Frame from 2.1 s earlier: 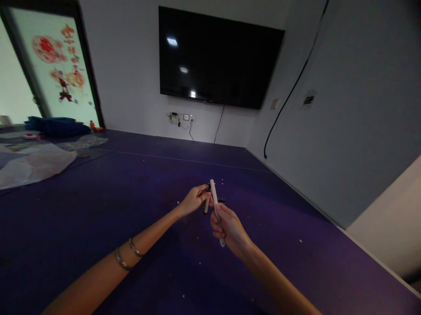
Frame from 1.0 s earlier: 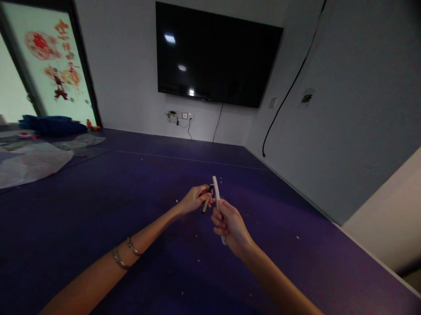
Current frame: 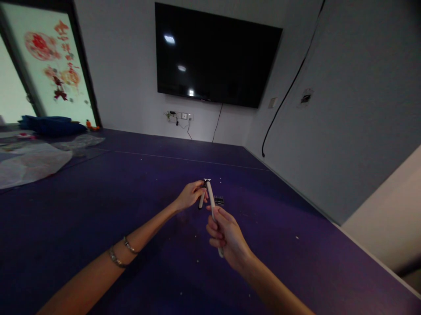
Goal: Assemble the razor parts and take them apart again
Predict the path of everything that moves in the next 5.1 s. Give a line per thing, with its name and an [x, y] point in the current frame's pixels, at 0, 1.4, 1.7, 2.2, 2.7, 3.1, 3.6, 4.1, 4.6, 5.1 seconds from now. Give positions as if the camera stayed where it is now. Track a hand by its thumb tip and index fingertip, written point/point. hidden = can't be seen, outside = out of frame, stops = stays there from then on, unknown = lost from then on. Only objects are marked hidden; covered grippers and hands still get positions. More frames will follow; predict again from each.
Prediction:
gray and black razor handle: [203, 198] [203, 200] [199, 200] [201, 209] [201, 213] [201, 215] [201, 214] [202, 211] [201, 208] [197, 197]
white toothbrush: [214, 218] [214, 210] [214, 207] [218, 190] [216, 194] [216, 195] [217, 193] [218, 193] [222, 190] [226, 193]
left hand: [208, 190]/[208, 192] [209, 192]/[208, 194] [207, 192]/[204, 194] [205, 204]/[204, 208] [207, 206]/[204, 207] [208, 208]/[204, 208] [209, 207]/[204, 206] [207, 205]/[204, 205] [207, 202]/[204, 201] [203, 190]/[201, 189]
right hand: [213, 207]/[210, 208] [213, 202]/[212, 206] [214, 201]/[211, 202] [216, 189]/[216, 195] [214, 193]/[216, 200] [214, 193]/[215, 200] [214, 192]/[216, 199] [216, 191]/[218, 198] [221, 188]/[224, 199] [222, 187]/[221, 193]

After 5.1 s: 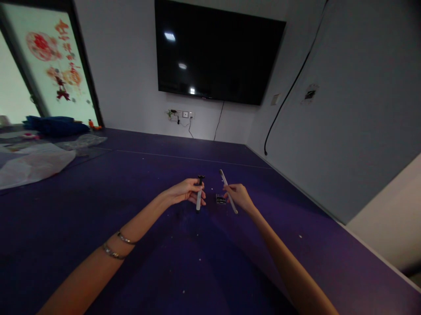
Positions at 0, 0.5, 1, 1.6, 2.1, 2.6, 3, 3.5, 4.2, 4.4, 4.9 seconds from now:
gray and black razor handle: [199, 196] [202, 198] [201, 200] [204, 200] [203, 202] [203, 202] [203, 202] [205, 200] [210, 194] stops
white toothbrush: [228, 192] [215, 214] stops
dark razor blade cartridge: hidden hidden hidden hidden hidden hidden [219, 194] [219, 191] [212, 183] stops
left hand: [205, 189]/[203, 188] [209, 193]/[209, 193] [210, 195]/[208, 194] [211, 194]/[210, 193] [212, 196]/[210, 196] [211, 196]/[210, 196] [210, 195]/[209, 196] [211, 194]/[209, 194] [216, 200]/[209, 198] stops
right hand: [224, 185]/[223, 192] [213, 207]/[216, 209] [212, 207]/[216, 208] [225, 197]/[223, 198] [223, 198]/[222, 198] [224, 197]/[222, 197] [224, 196]/[219, 195] [226, 194]/[218, 190] [219, 184]/[213, 178] stops

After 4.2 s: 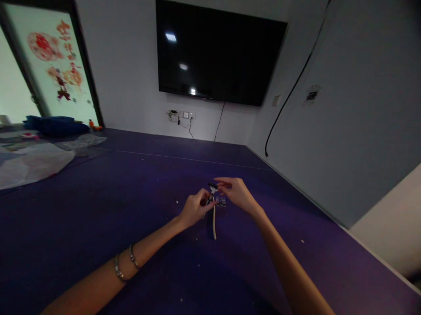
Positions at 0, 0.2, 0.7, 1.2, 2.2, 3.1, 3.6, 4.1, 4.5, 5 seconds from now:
gray and black razor handle: [210, 197] [209, 197] [209, 197] [209, 197] [210, 200] [201, 193] [202, 194] [208, 201] [206, 212] [206, 214]
dark razor blade cartridge: [212, 186] [212, 185] [212, 184] [212, 186] [213, 188] [204, 176] [204, 175] [208, 187] [208, 199] [207, 199]
left hand: [216, 203]/[209, 201] [216, 202]/[209, 201] [214, 200]/[207, 200] [213, 200]/[207, 200] [214, 201]/[209, 209] [205, 184]/[206, 186] [206, 183]/[210, 186] [203, 186]/[201, 193] [199, 184]/[197, 190] [197, 188]/[198, 191]
right hand: [219, 187]/[213, 180] [219, 187]/[212, 179] [220, 188]/[211, 181] [220, 188]/[215, 187] [224, 192]/[215, 190] [221, 183]/[221, 187] [201, 198]/[202, 202] [208, 203]/[213, 211] [206, 210]/[207, 215] [212, 208]/[217, 213]

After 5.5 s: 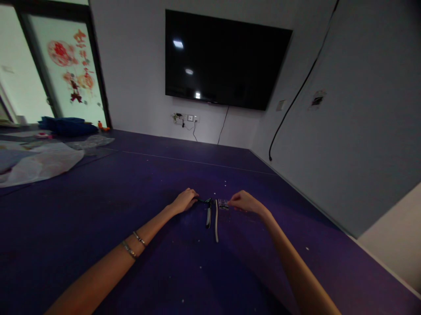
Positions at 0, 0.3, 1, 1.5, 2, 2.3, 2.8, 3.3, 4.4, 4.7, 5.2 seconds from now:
dark razor blade cartridge: [201, 200] [201, 201] [207, 194] [213, 194] [224, 197] [225, 201] [225, 203] [224, 204] [224, 204] [225, 204] hidden
left hand: [197, 200]/[199, 198] [198, 200]/[198, 201] [201, 191]/[204, 194] [208, 193]/[210, 197] [220, 206]/[220, 195] [222, 208]/[223, 199] [221, 209]/[224, 200] [221, 209]/[224, 201] [221, 209]/[223, 207] [223, 208]/[224, 203] [211, 215]/[205, 216]
right hand: [227, 203]/[231, 208] [228, 203]/[230, 208] [218, 197]/[215, 194] [218, 196]/[216, 195] [229, 198]/[228, 196] [230, 202]/[227, 201] [229, 204]/[226, 202] [229, 205]/[226, 203] [228, 204]/[224, 204] [229, 203]/[225, 202] [231, 197]/[227, 195]

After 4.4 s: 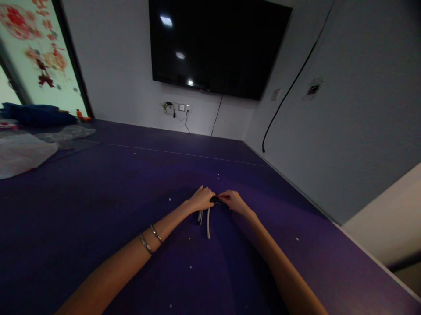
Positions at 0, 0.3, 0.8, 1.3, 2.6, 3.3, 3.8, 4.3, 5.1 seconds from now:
gray and black razor handle: [200, 215] [200, 215] [201, 211] [200, 205] [262, 208] stops
white toothbrush: [209, 217] [209, 217] [209, 217] [209, 217] [209, 214] [211, 206] [230, 209] [250, 212] [275, 215]
dark razor blade cartridge: hidden hidden [202, 196] [201, 197] [255, 194] [255, 200] stops
left hand: [213, 203]/[215, 201] [215, 203]/[216, 197] [203, 210]/[196, 212] [204, 217]/[199, 219] [211, 216]/[205, 217] [211, 209]/[207, 212] [231, 213]/[225, 213] [214, 203]/[214, 193] [221, 204]/[221, 192]
right hand: [221, 198]/[216, 198] [221, 197]/[217, 196] [224, 191]/[219, 189] [218, 192]/[214, 188] [259, 207]/[257, 209] [254, 203]/[252, 204] [231, 201]/[231, 198] unknown

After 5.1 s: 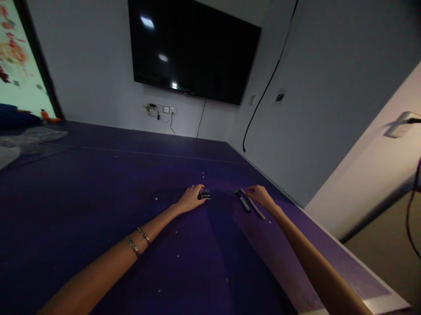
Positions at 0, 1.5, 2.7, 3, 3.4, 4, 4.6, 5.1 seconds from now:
clear razor cartridge tray: [205, 195] [259, 202] stops
left hand: [206, 199]/[206, 189] [197, 203]/[198, 196] [144, 198]/[146, 193] stops
right hand: [246, 195]/[244, 193] [263, 207]/[255, 195] [219, 205]/[219, 198] [219, 206]/[219, 199] [220, 206]/[219, 199] [220, 206]/[218, 200] [251, 203]/[249, 203] [246, 207]/[244, 207]

